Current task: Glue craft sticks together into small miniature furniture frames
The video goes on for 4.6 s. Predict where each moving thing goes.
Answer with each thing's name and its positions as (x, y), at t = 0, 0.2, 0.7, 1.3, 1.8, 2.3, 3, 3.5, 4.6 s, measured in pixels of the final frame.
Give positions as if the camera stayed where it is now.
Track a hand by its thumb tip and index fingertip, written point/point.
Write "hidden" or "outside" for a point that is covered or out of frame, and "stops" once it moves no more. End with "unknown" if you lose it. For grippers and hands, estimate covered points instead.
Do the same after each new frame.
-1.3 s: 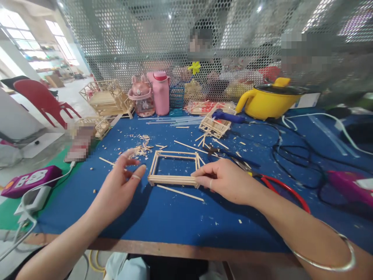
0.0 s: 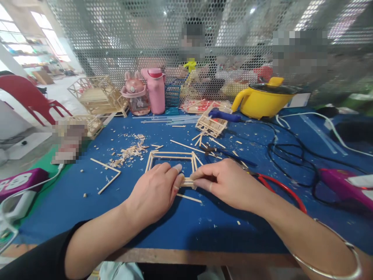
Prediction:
rectangular craft stick frame: (172, 167) (172, 170) (171, 169) (170, 168) (168, 155) (152, 129) (159, 143) (182, 184) (183, 189)
small bunch of wooden craft sticks: (185, 181) (172, 182) (169, 181) (183, 152) (194, 155) (214, 202) (197, 171) (205, 141) (169, 186)
single thin wooden stick: (182, 196) (182, 196) (182, 196) (182, 196) (182, 196) (182, 196) (182, 177) hidden hidden
left hand: (180, 176)/(182, 173) (116, 170)/(115, 152) (146, 179)/(151, 176) (146, 180)/(148, 163) (148, 150)/(151, 145) (131, 133)/(130, 124) (130, 137)/(129, 126) (157, 164)/(161, 154) (158, 164)/(158, 155)
right hand: (197, 182)/(190, 185) (196, 182)/(192, 185) (179, 175)/(173, 167) (178, 154)/(175, 148) (188, 155)/(182, 142) (205, 212)/(190, 196) (189, 169)/(187, 161) (199, 141)/(197, 135) (160, 186)/(160, 157)

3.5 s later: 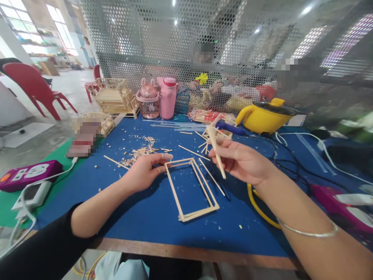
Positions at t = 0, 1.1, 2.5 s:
small bunch of wooden craft sticks: (217, 152) (179, 189) (179, 186)
right hand: (212, 151)/(209, 145) (173, 188)/(171, 161) (174, 185)/(171, 160)

